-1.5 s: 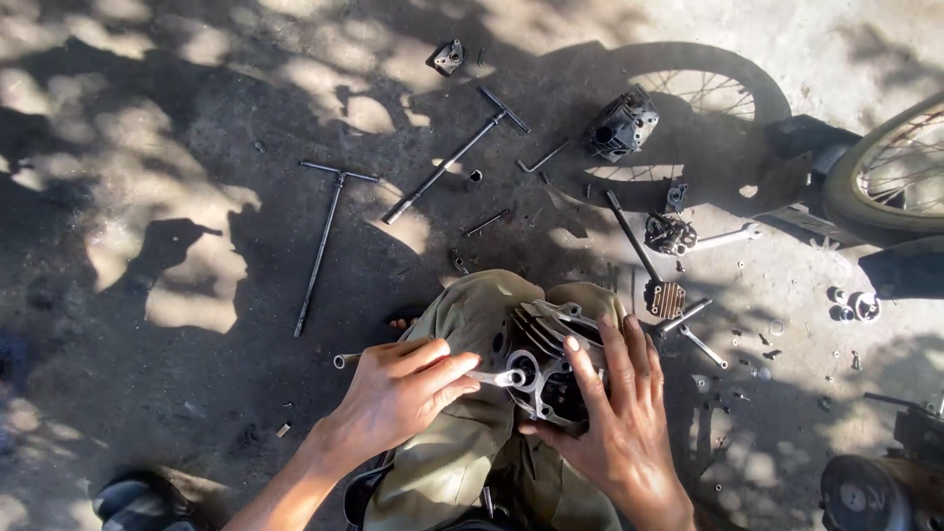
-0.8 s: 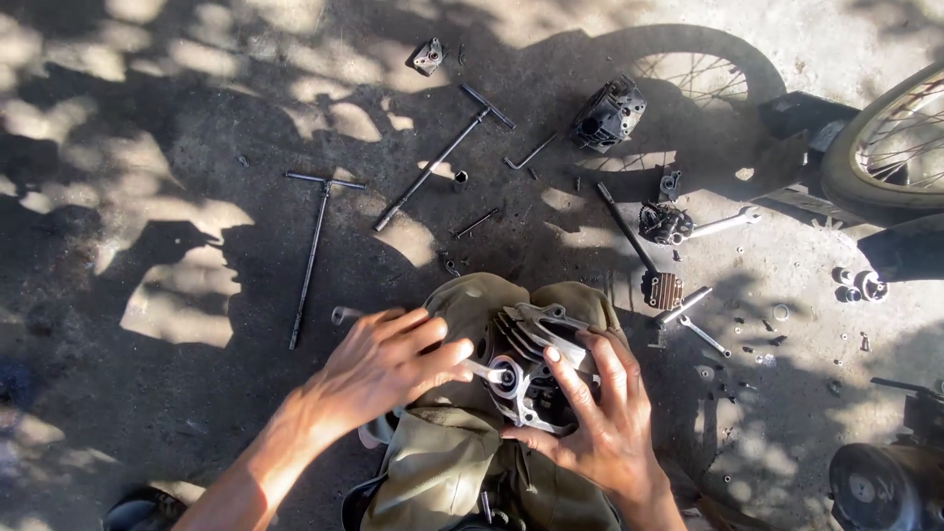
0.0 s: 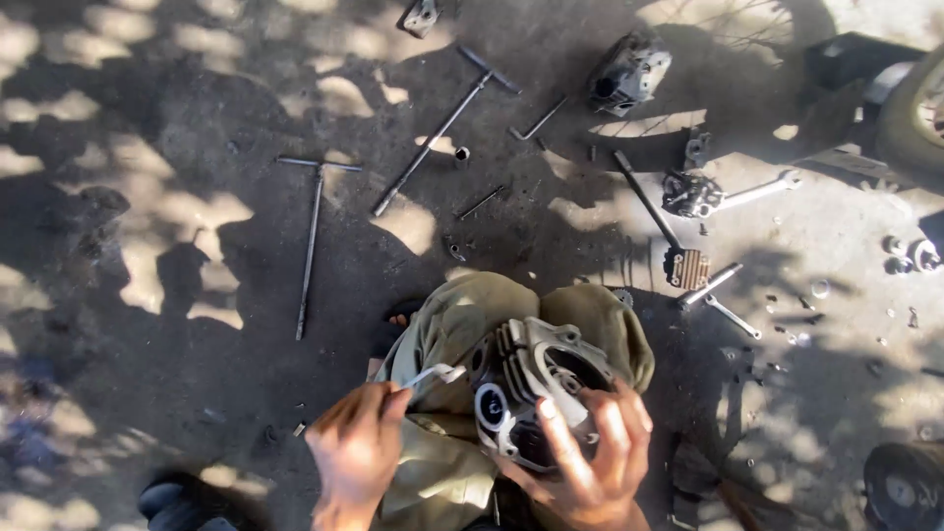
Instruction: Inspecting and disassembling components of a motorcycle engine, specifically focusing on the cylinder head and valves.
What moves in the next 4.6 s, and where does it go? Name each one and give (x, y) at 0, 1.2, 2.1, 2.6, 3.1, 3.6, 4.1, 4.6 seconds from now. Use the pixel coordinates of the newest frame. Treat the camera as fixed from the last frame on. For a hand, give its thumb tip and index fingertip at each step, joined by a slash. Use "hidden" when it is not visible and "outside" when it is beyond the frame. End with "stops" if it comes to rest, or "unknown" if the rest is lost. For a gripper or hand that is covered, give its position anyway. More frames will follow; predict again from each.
finned aluminium cylinder head: (537, 392) (552, 416) (546, 418) stops
offset ring wrench: (395, 392) (457, 446) (449, 438) (459, 447) (461, 447) (469, 441) (469, 438) (438, 480)
left hand: (399, 398)/(390, 407) (492, 426)/(499, 418) (475, 420)/(496, 419) (491, 431)/(493, 431) (482, 429)/(493, 424) (489, 428)/(491, 426) (481, 423)/(488, 417) (490, 477)/(495, 461)
right hand: (495, 462)/(542, 408) (561, 447)/(563, 439) (556, 452)/(560, 445) (558, 450)/(562, 442) (560, 453)/(565, 444) (558, 452)/(562, 437) (558, 453)/(559, 436) (554, 452)/(564, 444)

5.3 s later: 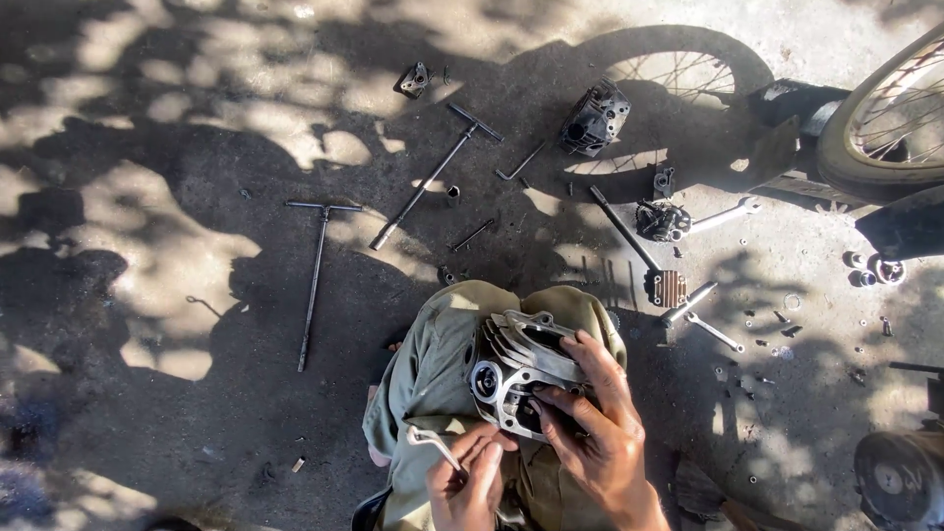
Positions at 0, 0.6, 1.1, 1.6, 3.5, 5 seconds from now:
finned aluminium cylinder head: (525, 375) (524, 372) (522, 373) (528, 376) (536, 364) (539, 322)
offset ring wrench: (459, 469) (506, 471) (495, 484) (362, 425) (370, 364) (370, 364)
L-shaped hex key: (524, 162) (524, 162) (524, 162) (524, 162) (431, 436) hidden
left hand: (496, 447)/(498, 428) (537, 489)/(488, 433) (517, 494)/(479, 446) (379, 408)/(399, 417) (437, 445)/(437, 449) (464, 497)/(464, 425)
right hand: (539, 407)/(541, 393) (540, 404)/(539, 387) (535, 409)/(540, 392) (526, 449)/(559, 385) (579, 464)/(632, 414) (569, 382)/(581, 269)

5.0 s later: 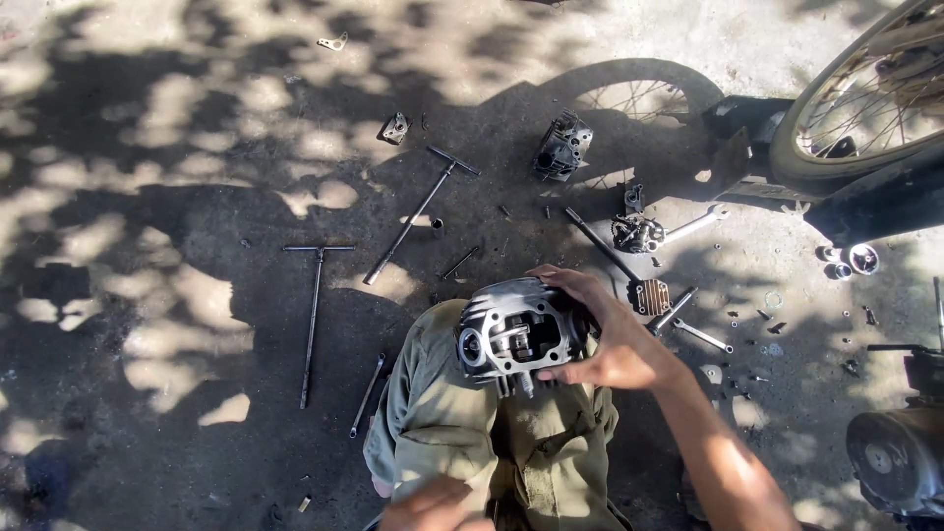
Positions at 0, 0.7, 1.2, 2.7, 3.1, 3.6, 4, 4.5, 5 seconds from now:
finned aluminium cylinder head: (519, 333) (525, 334) (528, 327) (532, 325) (528, 323) (527, 321) (528, 319) (537, 327) (558, 368)
left hand: (465, 513)/(461, 444) (527, 394)/(465, 312) (527, 391)/(474, 325) (544, 316)/(554, 298) (541, 321)/(544, 318) (536, 309)/(541, 308) (535, 307)/(544, 302) (551, 320)/(556, 312) (575, 394)/(574, 350)
right hand: (548, 383)/(550, 280) (538, 417)/(592, 307) (556, 404)/(578, 299) (563, 372)/(575, 277) (560, 376)/(570, 279) (558, 367)/(569, 274) (558, 360)/(569, 271) (570, 380)/(579, 280) (584, 438)/(601, 320)

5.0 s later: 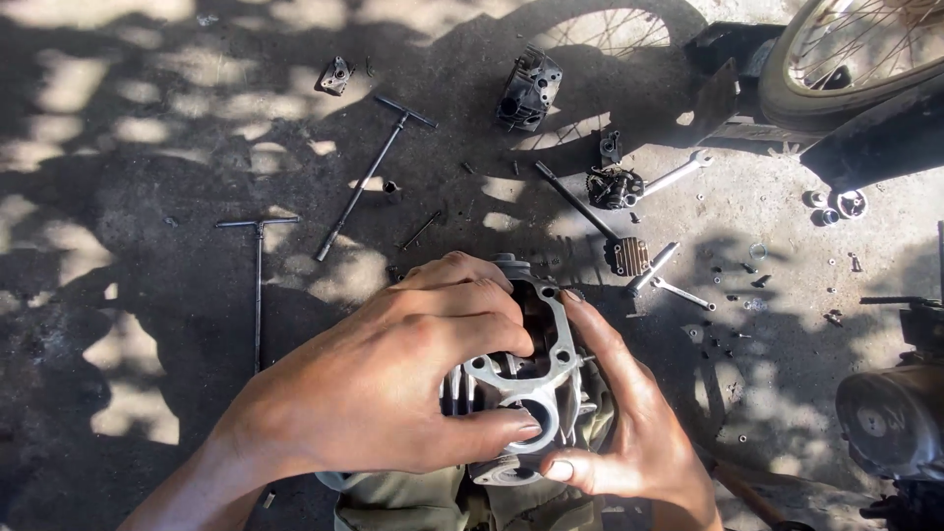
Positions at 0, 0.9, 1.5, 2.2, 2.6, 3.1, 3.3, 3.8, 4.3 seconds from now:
finned aluminium cylinder head: (516, 369) (526, 371) (528, 369) (527, 373) (526, 373) (524, 373) (525, 376) (527, 385) (528, 412)
left hand: (529, 424)/(529, 357) (547, 426)/(534, 354) (549, 426)/(535, 365) (544, 422)/(533, 365) (550, 421)/(532, 363) (549, 432)/(530, 364) (549, 431)/(530, 363) (558, 475)/(535, 407) (552, 506)/(538, 457)
right hand: (549, 466)/(570, 303) (572, 474)/(579, 301) (572, 475)/(588, 302) (575, 477)/(586, 304) (574, 477)/(583, 302) (570, 475)/(583, 306) (571, 478)/(584, 306) (562, 498)/(584, 334) (563, 516)/(600, 405)

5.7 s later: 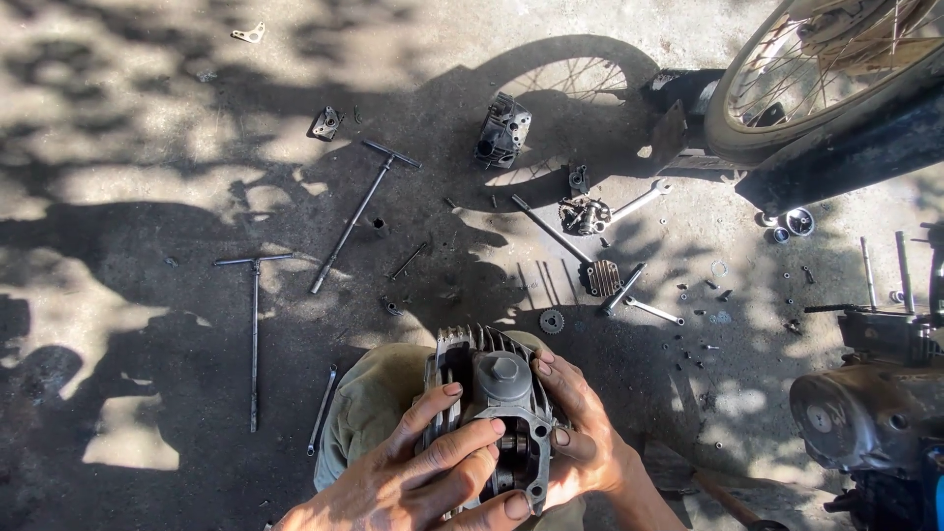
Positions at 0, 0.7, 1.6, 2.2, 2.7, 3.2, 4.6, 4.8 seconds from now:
finned aluminium cylinder head: (493, 420) (497, 415) (494, 403) (494, 413) (502, 415) (509, 410) (474, 400) (463, 386)
left hand: (485, 512)/(531, 495) (497, 517)/(534, 484) (477, 501)/(519, 463) (510, 510)/(525, 457) (488, 466)/(493, 421) (501, 468)/(468, 421) (467, 471)/(411, 406) (451, 457)/(404, 406)
right hand: (538, 510)/(559, 436) (532, 510)/(554, 404) (557, 446)/(567, 388) (529, 504)/(555, 409) (534, 507)/(559, 413) (579, 504)/(577, 356) (487, 489)/(484, 392) (479, 468)/(506, 380)

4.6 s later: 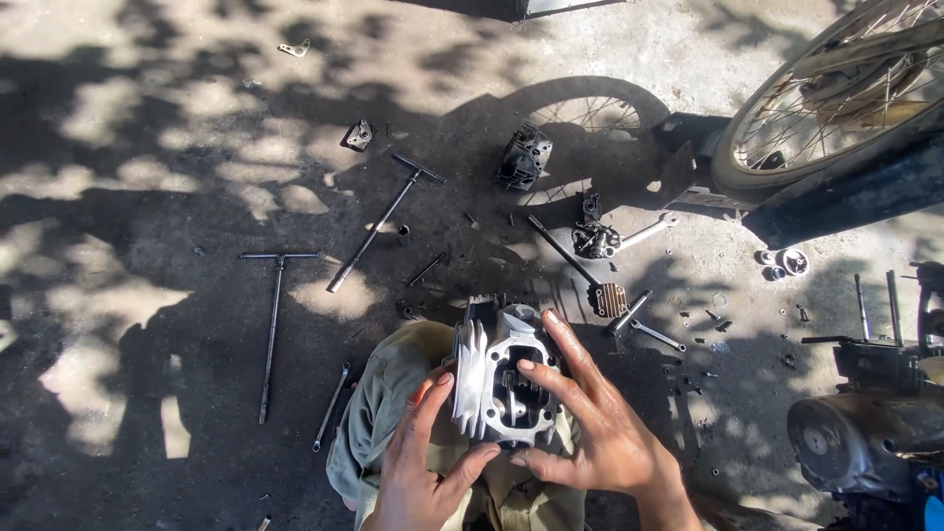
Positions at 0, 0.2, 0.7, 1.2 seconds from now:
finned aluminium cylinder head: (506, 378) (494, 366) (490, 344) (498, 379)
left hand: (492, 447)/(446, 381) (477, 435)/(438, 382) (452, 396)/(435, 352) (435, 439)/(429, 417)
right hand: (517, 456)/(521, 366) (505, 443)/(539, 358) (507, 422)/(543, 355) (523, 445)/(557, 407)

